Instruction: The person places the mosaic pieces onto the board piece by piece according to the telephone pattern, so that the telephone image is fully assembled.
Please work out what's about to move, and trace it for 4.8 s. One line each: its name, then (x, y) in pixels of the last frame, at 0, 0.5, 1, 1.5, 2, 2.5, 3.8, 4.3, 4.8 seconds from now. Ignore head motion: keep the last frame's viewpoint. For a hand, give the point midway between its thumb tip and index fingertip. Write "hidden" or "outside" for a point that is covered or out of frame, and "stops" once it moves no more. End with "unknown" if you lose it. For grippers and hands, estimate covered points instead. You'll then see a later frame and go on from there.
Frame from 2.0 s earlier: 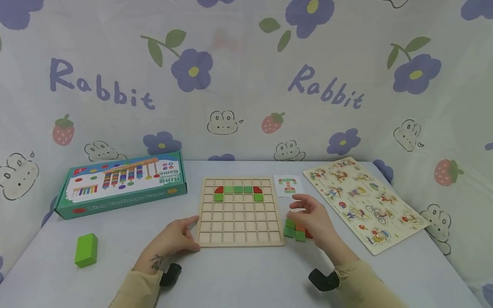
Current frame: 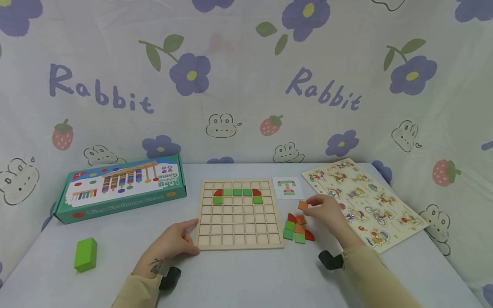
orange square tile: (303, 205) (254, 191) (239, 198) stops
orange square tile: (301, 220) (301, 220) (301, 220) (301, 220) (301, 220) (301, 220) (299, 215) (266, 193) (240, 204)
right hand: (302, 202) (258, 189) (245, 194) (245, 195) (251, 185) (294, 195) (299, 210) (270, 190) (245, 200)

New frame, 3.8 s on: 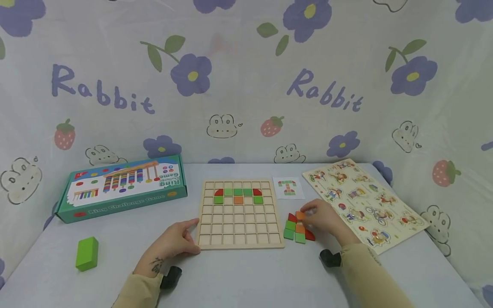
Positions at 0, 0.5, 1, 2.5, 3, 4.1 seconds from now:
orange square tile: (300, 216) (267, 193) (241, 204) (239, 209) stops
orange square tile: (300, 228) (300, 228) (300, 228) (300, 228) (300, 228) (299, 215)
right hand: (300, 210) (270, 190) (245, 201) (295, 205) (303, 219) (299, 212)

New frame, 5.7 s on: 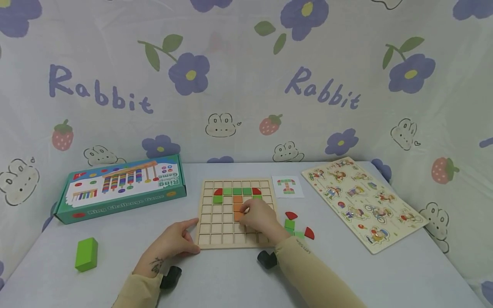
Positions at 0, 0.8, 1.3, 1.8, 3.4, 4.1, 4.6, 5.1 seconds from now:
red quarter-circle tile: (291, 216) (291, 216) (291, 216) (291, 216) (255, 208) (249, 217) stops
right hand: (245, 211) (245, 212) (267, 197) (292, 202) (257, 204) (253, 211) (252, 208) (284, 205)

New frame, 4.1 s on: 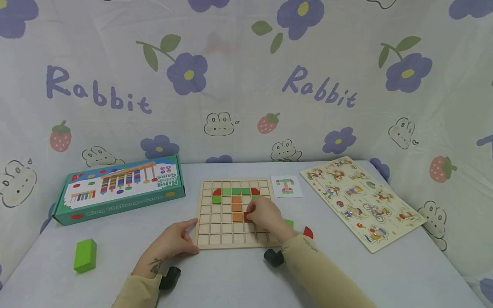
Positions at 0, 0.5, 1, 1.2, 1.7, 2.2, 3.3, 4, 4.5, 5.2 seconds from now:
red quarter-circle tile: (308, 233) (308, 233) (308, 233) (308, 233) (308, 233) (309, 231) (228, 212) (227, 218) stops
right hand: (252, 210) (251, 208) (282, 205) (296, 209) (306, 222) (307, 227) (236, 206) (232, 211) (238, 200) (293, 204)

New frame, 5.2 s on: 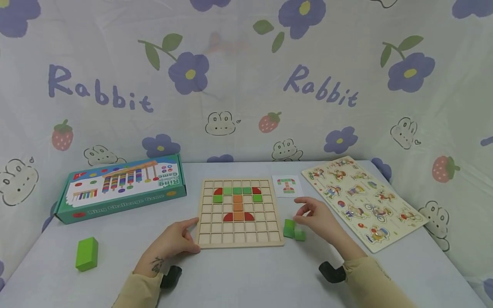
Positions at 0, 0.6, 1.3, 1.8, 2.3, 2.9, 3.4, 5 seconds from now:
light green square tile: (300, 234) (299, 235) (294, 225) (258, 222) (252, 225) stops
green square tile: (289, 232) (289, 232) (289, 232) hidden hidden hidden (288, 232) (244, 226)
right hand: (294, 204) (299, 228) (293, 220) (261, 218) (257, 220) (266, 207) (292, 220) (250, 219)

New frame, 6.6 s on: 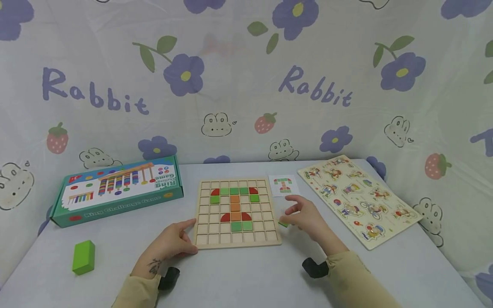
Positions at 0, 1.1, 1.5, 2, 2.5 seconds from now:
lime green square tile: (283, 223) (284, 219) (261, 206) (228, 223) (225, 226)
right hand: (283, 202) (287, 215) (265, 203) (238, 218) (235, 220)

